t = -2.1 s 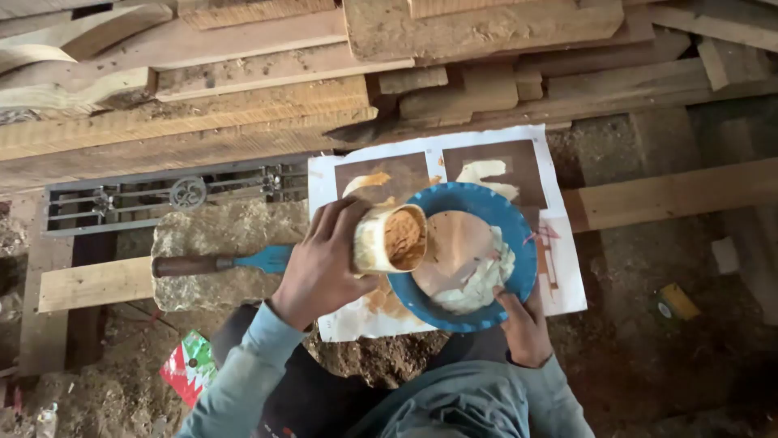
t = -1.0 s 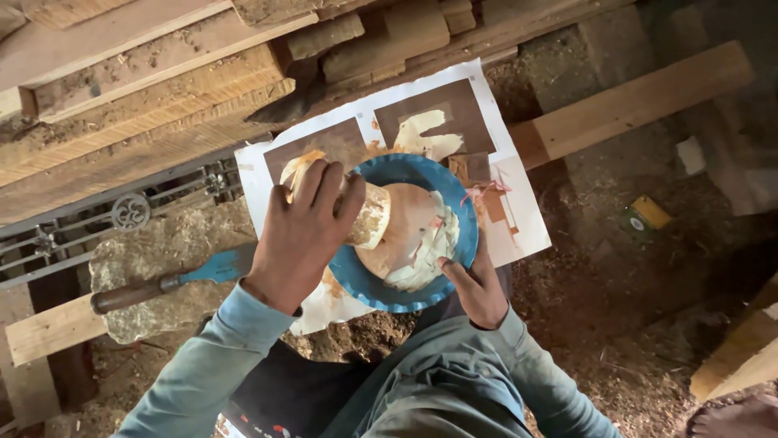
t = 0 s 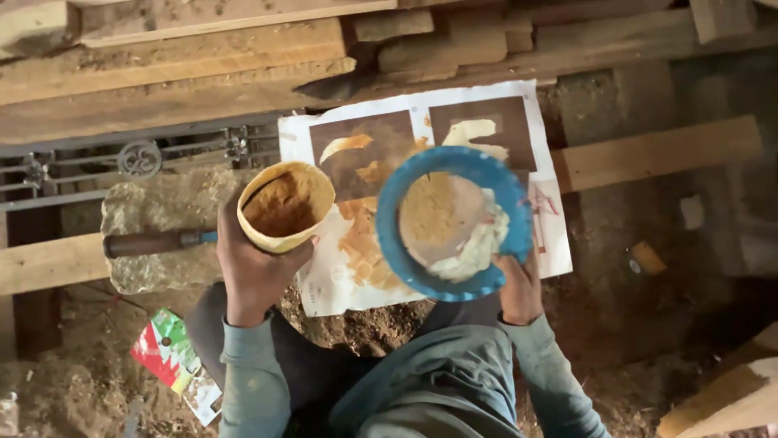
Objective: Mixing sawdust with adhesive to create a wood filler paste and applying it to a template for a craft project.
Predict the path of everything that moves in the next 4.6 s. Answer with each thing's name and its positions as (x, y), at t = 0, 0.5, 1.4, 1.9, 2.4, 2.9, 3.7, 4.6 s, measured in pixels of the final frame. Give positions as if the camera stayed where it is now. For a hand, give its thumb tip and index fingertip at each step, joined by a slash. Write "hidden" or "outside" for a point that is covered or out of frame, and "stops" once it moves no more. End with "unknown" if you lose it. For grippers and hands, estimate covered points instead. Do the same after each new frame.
cream plastic cup of sawdust: (284, 209) (260, 228) (256, 229) (257, 226) (252, 228) (254, 227) (252, 229) (251, 223)
blue plastic sieve: (453, 223) (473, 203) (479, 202) (490, 202) (514, 175) (500, 196) (519, 173) (515, 171)
left hand: (317, 240)/(260, 185) (290, 251)/(223, 213) (289, 249)/(214, 217) stops
right hand: (499, 264)/(496, 255) (512, 254)/(507, 241) (526, 253)/(517, 238) (533, 236)/(529, 234) (546, 228)/(544, 213) (536, 238)/(540, 220) (544, 225)/(547, 212) (547, 224)/(550, 217)

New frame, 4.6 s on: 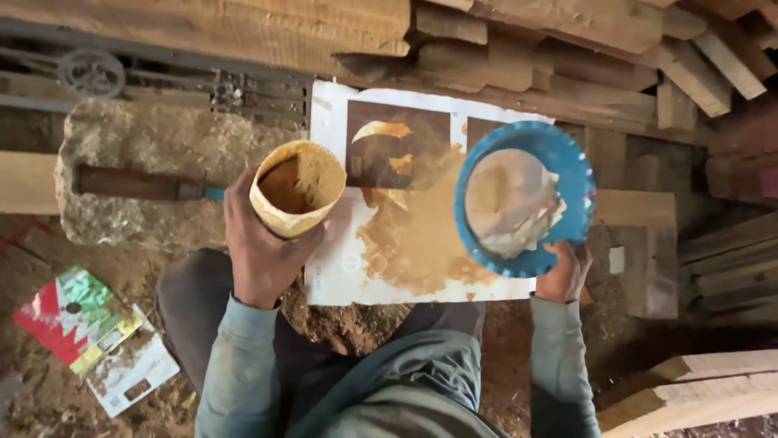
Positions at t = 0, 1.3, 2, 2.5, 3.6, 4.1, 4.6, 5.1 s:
cream plastic cup of sawdust: (297, 189) (295, 194) (322, 192) (492, 198) (484, 207) (479, 203) (418, 166) (336, 206)
blue plastic sieve: (524, 200) (524, 212) (539, 207) (487, 219) (483, 224) (475, 224) (482, 214) (499, 208)
left hand: (323, 226)/(261, 171) (316, 227)/(254, 172) (341, 227)/(287, 164) (453, 215)/(499, 149) (472, 195)/(500, 178) (460, 196)/(494, 180) (403, 203)/(414, 131) (371, 240)/(320, 181)
right hand: (541, 253)/(546, 247) (546, 255)/(554, 251) (555, 259)/(562, 249) (534, 250)/(523, 249) (525, 246)/(522, 227) (519, 249)/(512, 235) (527, 248)/(519, 243) (542, 238)/(537, 228)

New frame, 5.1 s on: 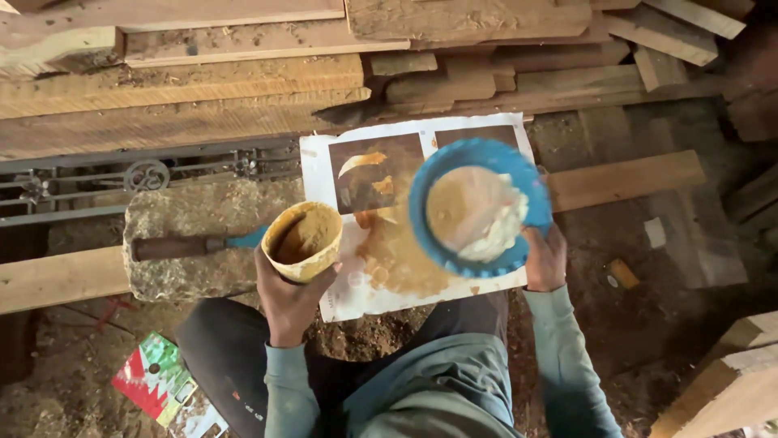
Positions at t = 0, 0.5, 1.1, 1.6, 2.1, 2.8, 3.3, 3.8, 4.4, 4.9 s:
cream plastic cup of sawdust: (301, 241) (309, 239) (310, 243) (310, 245) (313, 250) outside hidden hidden hidden hidden
blue plastic sieve: (478, 208) (464, 219) (473, 199) (461, 225) outside hidden hidden hidden hidden outside
printed paper sheet: (423, 213) (423, 213) (423, 213) (423, 213) (423, 213) (423, 213) (423, 213) (423, 213) (420, 217) (444, 217)
small flat scraper: (510, 191) (510, 191) (510, 191) (510, 191) (510, 191) (510, 191) (510, 191) (504, 186) (544, 194) (531, 184)
left hand: (338, 263)/(284, 224) (338, 262)/(289, 224) (340, 265)/(288, 227) (337, 271)/(292, 230) (342, 268)/(289, 229) (382, 24)/outside unknown
right hand: (526, 227)/(521, 219) (517, 227)/(514, 222) (521, 218)/(517, 215) (516, 223)/(510, 215) outside (594, 247)/(592, 232) (533, 224)/(540, 197) (503, 203)/(517, 174) (562, 199)/(552, 196) (543, 182)/(551, 173)

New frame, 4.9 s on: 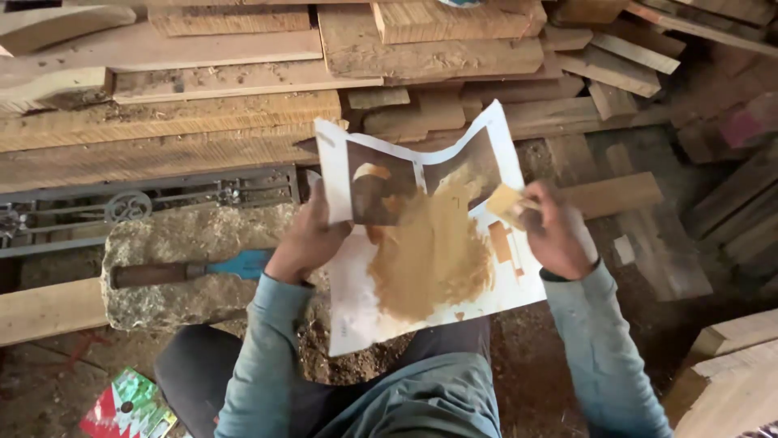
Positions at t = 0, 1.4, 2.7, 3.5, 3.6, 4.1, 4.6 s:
printed paper sheet: (432, 237) (435, 217) (415, 217) (391, 232) stops
small flat scraper: (511, 206) (485, 206) (519, 227) (400, 161) (386, 152) (401, 192) (392, 271)
left hand: (347, 220)/(321, 172) (383, 144)/(356, 111) (335, 180)/(332, 135) (343, 306)/(312, 268) (371, 323)/(338, 273) (361, 317)/(356, 276) (358, 315)/(357, 275)
right hand: (521, 204)/(528, 195) (495, 214)/(497, 202) (526, 235)/(532, 229) (420, 161)/(414, 153) (407, 147)/(399, 142) (428, 196)/(410, 187) (415, 268)/(408, 261)

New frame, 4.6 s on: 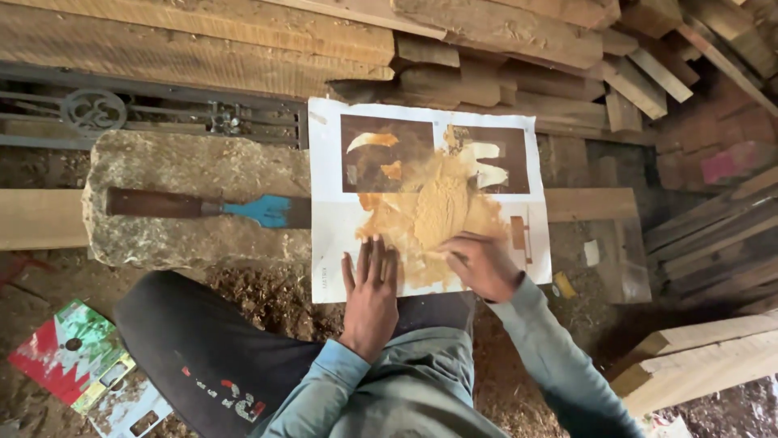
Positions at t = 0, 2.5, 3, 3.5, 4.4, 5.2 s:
small flat scraper: (440, 251) (545, 250) stops
white Anchor adhesive jar: hidden outside outside (362, 50) (372, 212) (358, 228)
blue jar lid: hidden outside outside outside (364, 182) (374, 172)
right hand: (451, 251)/(443, 242) (482, 276)/(513, 249) unknown

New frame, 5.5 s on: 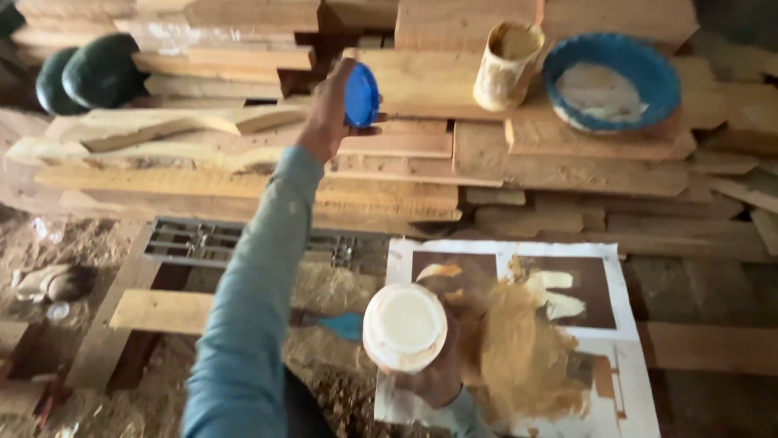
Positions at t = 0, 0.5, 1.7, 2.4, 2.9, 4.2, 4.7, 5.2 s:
small flat scraper: (576, 369) (576, 369) (583, 336) (665, 388) outside outside (698, 392) (628, 305)
white Anchor adhesive jar: (405, 328) (405, 306) (361, 380) (466, 285) (493, 266) (475, 268) (485, 273) (489, 271)
blue jar lid: (360, 96) (385, 53) stops
left hand: (359, 65)/(374, 77) (348, 42)/(360, 77) (314, 426)/(359, 392) (461, 299)/(461, 249) (516, 276)/(505, 216) (482, 269)/(480, 234) (484, 267)/(485, 234) (492, 269)/(492, 232)
right hand: (388, 371)/(433, 301) (401, 352)/(445, 286) (541, 370)/(551, 338) (642, 397)/(646, 393) outside outside (662, 408)/(664, 395) (589, 316)/(588, 302)

